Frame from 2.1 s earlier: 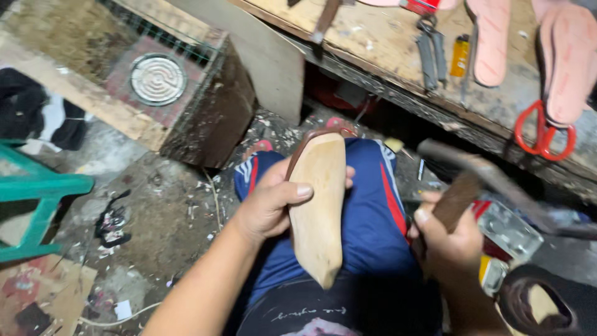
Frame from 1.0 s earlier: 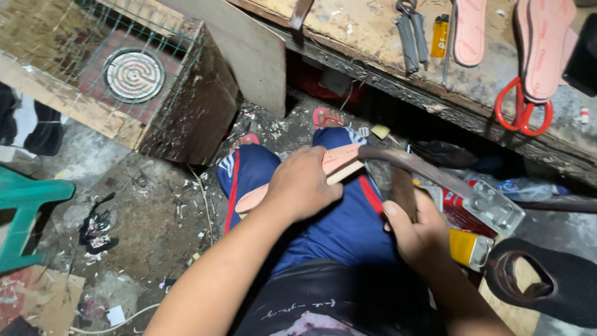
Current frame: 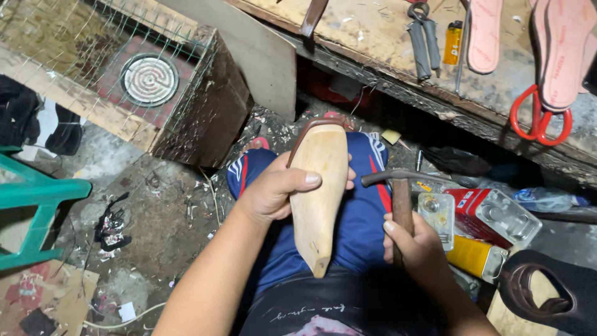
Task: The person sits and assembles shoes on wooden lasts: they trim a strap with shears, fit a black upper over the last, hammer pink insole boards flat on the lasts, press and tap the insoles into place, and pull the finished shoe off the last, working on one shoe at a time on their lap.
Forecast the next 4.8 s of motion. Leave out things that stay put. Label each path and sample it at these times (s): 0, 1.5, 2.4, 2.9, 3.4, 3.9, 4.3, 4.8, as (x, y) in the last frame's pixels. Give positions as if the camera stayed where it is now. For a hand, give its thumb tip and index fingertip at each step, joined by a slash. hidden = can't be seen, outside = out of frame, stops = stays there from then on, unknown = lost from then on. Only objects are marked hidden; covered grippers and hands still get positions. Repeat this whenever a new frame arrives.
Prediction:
wooden shoe last with pink insole: (318, 193) (312, 176) (309, 172) (306, 168) (308, 177) (309, 199) stops
cobbler's hammer with wooden handle: (402, 210) (421, 202) (413, 195) (448, 226) (414, 202) (399, 208) (412, 194) (405, 199)
left hand: (315, 179)/(343, 159) (348, 193)/(345, 156) (345, 187)/(349, 146) (351, 184)/(341, 160) (346, 197)/(345, 164) (340, 221)/(340, 174) (339, 218)/(339, 176) (340, 217)/(340, 171)
right hand: (389, 226)/(386, 220) (411, 218)/(410, 191) (401, 213)/(409, 189) (404, 222)/(410, 190) (401, 217)/(400, 210) (406, 234)/(405, 192) (409, 222)/(406, 177) (407, 228)/(402, 186)

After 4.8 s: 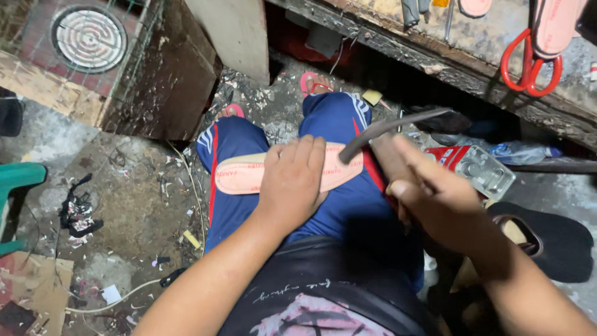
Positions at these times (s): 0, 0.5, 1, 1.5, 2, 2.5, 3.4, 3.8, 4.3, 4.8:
wooden shoe last with pink insole: (287, 169) (267, 190) (304, 217) (328, 180) (318, 144) (324, 141) (189, 199) (215, 205) (212, 207) (153, 192)
cobbler's hammer with wooden handle: (394, 162) (366, 225) (366, 247) (366, 247) (366, 247) (366, 247) (369, 228) (351, 226) (336, 240) (283, 183)
left hand: (324, 186)/(322, 136) (229, 167)/(284, 119) (262, 169)/(326, 153) (282, 171)/(302, 186) (259, 209)/(254, 157) (277, 197)/(265, 150) (238, 217)/(177, 156) (259, 224)/(205, 162) (253, 221)/(201, 165) (170, 202)/(115, 169)
right hand: (395, 193)/(389, 148) (378, 244)/(372, 215) (334, 205)/(333, 150) (367, 126)/(370, 110) (391, 115)/(371, 115) (392, 115)/(374, 116) (380, 251)/(395, 238) (353, 248)/(354, 201) (330, 242)/(333, 184) (298, 200)/(297, 159)

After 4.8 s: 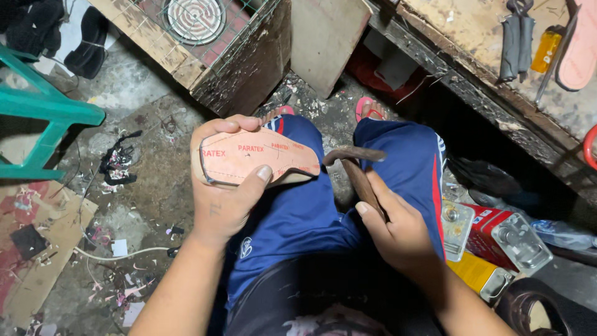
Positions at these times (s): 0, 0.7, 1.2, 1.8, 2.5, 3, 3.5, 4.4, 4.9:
wooden shoe last with pink insole: (257, 158) (247, 152) (222, 151) (270, 158) (330, 147) (299, 138) (353, 207) (348, 169) (120, 103)
cobbler's hammer with wooden handle: (362, 187) (363, 179) (536, 135) (578, 92) (578, 106) stops
left hand: (267, 171)/(234, 128) (254, 163)/(223, 126) (193, 146)/(201, 134) (221, 149)/(249, 129) (272, 115)/(327, 111) (271, 120)/(316, 128) (324, 206)/(362, 198) (299, 225)/(308, 189) (131, 134)/(136, 132)
right hand: (362, 208)/(370, 170) (363, 198)/(372, 163) (512, 166)/(548, 143) (553, 117)/(583, 108) (361, 200)/(347, 176) (355, 201)/(343, 192) (420, 178)/(390, 137) (402, 135)/(390, 128) (408, 138)/(415, 128)

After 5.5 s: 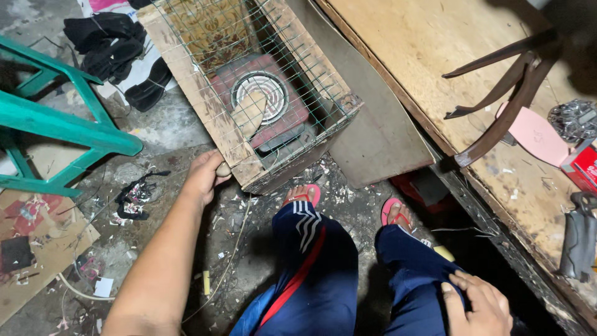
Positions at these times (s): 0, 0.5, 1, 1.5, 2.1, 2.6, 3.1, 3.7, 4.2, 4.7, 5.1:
wooden shoe last with pink insole: (244, 121) (247, 120) (255, 103) (263, 86) (250, 109) (186, 192) outside outside outside outside outside
left hand: (222, 152)/(229, 152) (224, 151)/(231, 150) (238, 128)/(239, 125) (251, 107)/(250, 108) (231, 136)/(235, 133) (172, 215)/(181, 205) outside/(294, 326) outside/(337, 308) outside/(321, 321) outside/(294, 311) outside
right hand: (445, 286)/(453, 278) (447, 287)/(453, 279) (446, 286)/(452, 277) (445, 282)/(450, 274) (444, 286)/(451, 279) (445, 292)/(453, 285) (361, 335)/(359, 301) outside outside outside outside

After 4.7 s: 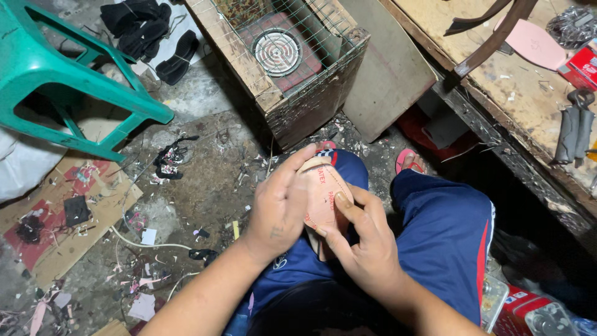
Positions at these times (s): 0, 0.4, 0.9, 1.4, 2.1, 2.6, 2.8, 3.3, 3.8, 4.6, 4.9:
wooden shoe last with pink insole: (324, 201) (332, 201) (402, 242) (390, 211) (382, 207) (369, 198) (358, 194) (370, 200) stops
stack of black shoe uppers with brown trim: hidden hidden outside outside outside outside outside outside (533, 281) (462, 230) (434, 232)
left hand: (307, 182)/(311, 148) (333, 192)/(318, 163) (369, 278)/(381, 218) (339, 224)/(342, 187) (341, 191)/(343, 174) (330, 168)/(338, 158) (310, 151)/(319, 152) (298, 164)/(303, 160) (390, 232)/(398, 203) (433, 276)/(439, 220) (419, 266)/(423, 227)
right hand: (325, 229)/(338, 196) (329, 232)/(352, 194) (421, 235)/(433, 210) (454, 224)/(444, 213) (436, 251)/(445, 215) (520, 321)/(551, 321) outside outside (481, 328)/(528, 327) (492, 320)/(536, 309) (458, 283)/(456, 260)

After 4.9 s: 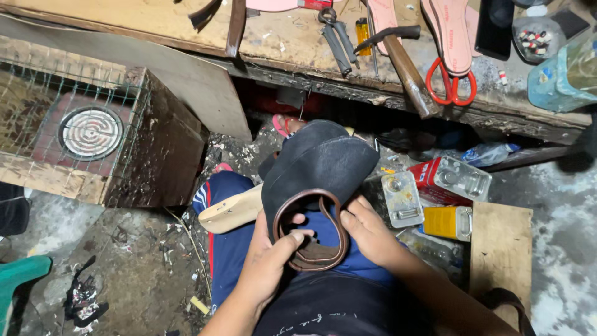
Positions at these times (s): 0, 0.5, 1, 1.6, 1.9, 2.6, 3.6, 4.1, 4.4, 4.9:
stack of black shoe uppers with brown trim: (315, 187) (310, 199) (286, 205) (204, 197) (207, 199) (217, 200) (232, 180) (245, 178) (190, 196) (349, 213)
single black shoe upper with brown trim: hidden hidden (384, 165) (353, 148) (352, 151) (357, 160) (330, 214) (343, 190) (337, 209) hidden
left hand: (297, 237)/(286, 200) (289, 245)/(272, 197) (242, 251)/(234, 211) (139, 253)/(159, 229) (146, 250)/(163, 227) (176, 257)/(162, 223) (201, 235)/(179, 202) (216, 233)/(198, 193) (109, 261)/(147, 224) (244, 269)/(264, 209)
right hand: (348, 216)/(337, 199) (343, 202)/(331, 192) (346, 211)/(339, 196) (351, 213)/(341, 208) (350, 213)/(342, 209) (352, 224)/(341, 219) (338, 278)/(338, 269) (339, 265)/(342, 256) (328, 270)/(327, 257) (343, 302)/(324, 255)

